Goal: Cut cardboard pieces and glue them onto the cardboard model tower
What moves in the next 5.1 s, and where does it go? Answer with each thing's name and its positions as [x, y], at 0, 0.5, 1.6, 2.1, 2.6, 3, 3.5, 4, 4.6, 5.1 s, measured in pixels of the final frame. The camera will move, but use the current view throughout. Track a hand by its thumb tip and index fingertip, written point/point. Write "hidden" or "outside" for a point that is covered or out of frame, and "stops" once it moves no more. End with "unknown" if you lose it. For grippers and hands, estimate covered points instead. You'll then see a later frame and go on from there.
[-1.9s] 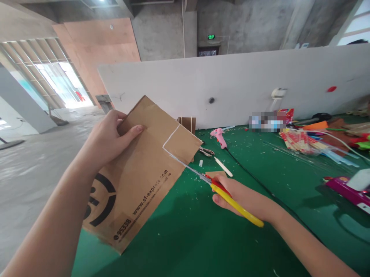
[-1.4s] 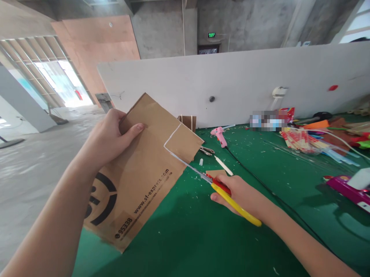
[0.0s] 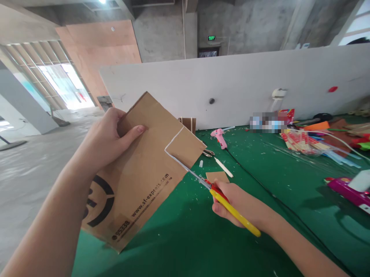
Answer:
large SF Express cardboard sheet: [140, 172] [144, 173] [106, 180] [131, 177] [174, 112] [128, 71] [122, 81] [145, 84] [151, 90] [143, 81]
red and yellow scissors: [212, 189] [213, 191] [238, 175] [239, 153] [264, 142] [232, 162] [216, 171] [219, 172] [221, 173] [222, 173]
left hand: [143, 127]/[128, 124] [147, 129]/[134, 123] [139, 131]/[136, 134] [176, 150]/[181, 137] [194, 159]/[197, 160] [163, 131]/[161, 132] [166, 141]/[164, 142] [179, 150]/[178, 151] [183, 154]/[185, 155] [184, 154]/[185, 157]
right hand: [207, 208]/[218, 200] [206, 203]/[219, 200] [234, 177]/[220, 186] [206, 159]/[206, 153] [227, 139]/[226, 138] [220, 169]/[221, 172] [208, 188]/[215, 181] [217, 188]/[219, 181] [214, 181]/[223, 184] [215, 184]/[228, 186]

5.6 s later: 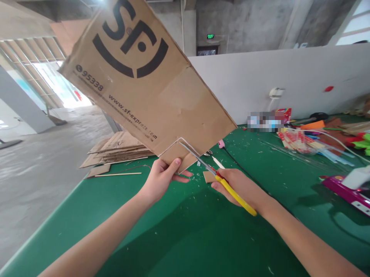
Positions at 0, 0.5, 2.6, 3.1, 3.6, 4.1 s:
large SF Express cardboard sheet: [147, 83] [146, 78] hidden [115, 196] [134, 187] [113, 190]
red and yellow scissors: [218, 177] [218, 179] [271, 168] [277, 171] stops
small cardboard piece with white lines: [179, 156] [177, 157] hidden hidden [101, 203] [186, 180]
right hand: [209, 184]/[222, 187] [208, 184]/[218, 190] [269, 163]/[287, 172] [166, 205]/[153, 195] [150, 205]/[149, 185] [212, 182]/[208, 178]

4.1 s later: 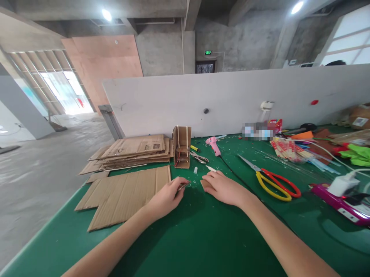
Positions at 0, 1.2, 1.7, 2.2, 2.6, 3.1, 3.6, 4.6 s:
small plain cardboard piece: [206, 184] [196, 182] [198, 184] [196, 185] [196, 187] [193, 184] [192, 182] [189, 187]
small cardboard piece with white lines: [182, 186] [183, 185] [185, 184] [180, 181] [182, 188] [181, 185] [185, 189] [189, 196]
left hand: [183, 189]/[189, 184] [187, 182]/[186, 177] [187, 184]/[187, 176] [182, 177]/[181, 171] [187, 185]/[184, 179] [186, 183]/[187, 175] [186, 180]/[186, 173] [188, 179]/[189, 177]
right hand: [205, 189]/[203, 185] [196, 182]/[194, 172] [194, 183]/[196, 180] [199, 184]/[193, 173] [197, 188]/[191, 182] [197, 183]/[189, 173] [196, 181]/[191, 173] [195, 184]/[188, 175]

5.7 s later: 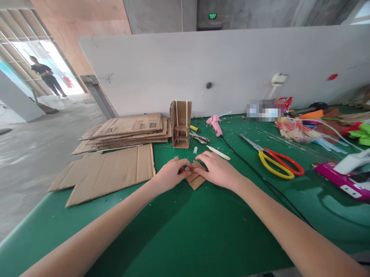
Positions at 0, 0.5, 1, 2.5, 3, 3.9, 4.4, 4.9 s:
small plain cardboard piece: [194, 170] [196, 169] [194, 170] [195, 170] [194, 170] [185, 166] [185, 168] [188, 170]
white marker pen: [219, 153] [217, 147] [218, 168] [216, 175] [208, 179] [210, 182] [202, 182] [198, 178]
left hand: [190, 172]/[191, 170] [191, 176]/[193, 176] [189, 176]/[192, 177] [188, 177]/[191, 177] [188, 176]/[190, 178] [185, 170]/[175, 174] [186, 173]/[190, 165] [191, 175]/[191, 165]
right hand: [196, 166]/[196, 161] [217, 151]/[213, 148] [208, 160]/[204, 169] [210, 162]/[211, 170] [199, 173]/[206, 178] [200, 178]/[198, 183] [194, 188]/[193, 169] [192, 192]/[192, 164]

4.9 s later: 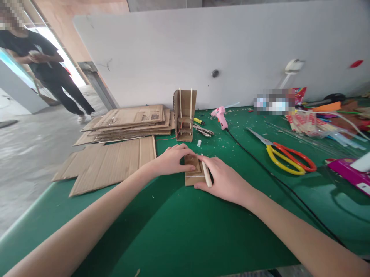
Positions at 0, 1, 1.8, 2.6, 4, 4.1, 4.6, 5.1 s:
small plain cardboard piece: [192, 163] [195, 166] [195, 166] [197, 166] [196, 167] [195, 167] [167, 150] [159, 147]
white marker pen: [206, 172] [209, 173] [220, 159] [221, 165] [222, 168] [224, 164] [217, 149] [216, 140]
left hand: [195, 168]/[195, 158] [196, 173]/[196, 162] [196, 173]/[194, 163] [197, 173]/[197, 161] [196, 173]/[195, 163] [195, 172]/[196, 161] [169, 152]/[166, 140] [166, 162]/[178, 139]
right hand: [196, 186]/[197, 157] [200, 186]/[196, 158] [209, 156]/[209, 161] [211, 165]/[213, 169] [212, 168]/[213, 172] [214, 162]/[215, 166] [211, 162]/[210, 147] [218, 150]/[218, 148]

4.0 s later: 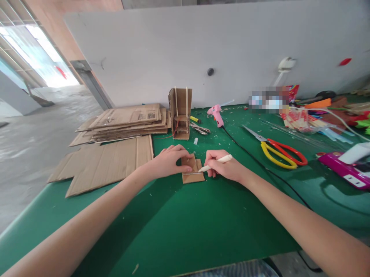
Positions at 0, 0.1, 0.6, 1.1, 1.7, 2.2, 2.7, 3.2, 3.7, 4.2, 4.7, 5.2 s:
red and yellow scissors: [273, 148] [273, 148] [273, 148] [273, 148] [269, 145] [272, 148] [271, 147] [274, 143] [251, 142] [210, 141] [209, 147] [210, 146]
small plain cardboard piece: [190, 162] [189, 162] [162, 148] [155, 145] [142, 139] [142, 139] [142, 139] [142, 139] hidden hidden hidden hidden
small cardboard piece with white lines: [194, 175] [194, 175] [194, 175] [194, 175] [177, 148] [180, 151] [181, 141] [177, 131] [171, 125] [157, 113] [162, 115] [166, 116]
white marker pen: [216, 163] [217, 159] [211, 145] [211, 137] [217, 138] stops
left hand: [192, 170]/[191, 160] [191, 169]/[192, 159] [165, 150]/[163, 138] [162, 160]/[174, 138] [175, 160]/[179, 136] [177, 143]/[173, 138] [177, 142]/[178, 139] [176, 138]/[175, 137] [173, 133]/[172, 130] [163, 121]/[163, 124] [166, 123]/[166, 126] [170, 126]/[169, 128]
right hand: [208, 164]/[208, 168] [209, 158]/[210, 163] [206, 158]/[205, 144] [213, 147]/[213, 145] [260, 141]/[258, 139] [269, 148]/[270, 146] [269, 150]/[270, 148] [270, 147]/[275, 141] unknown

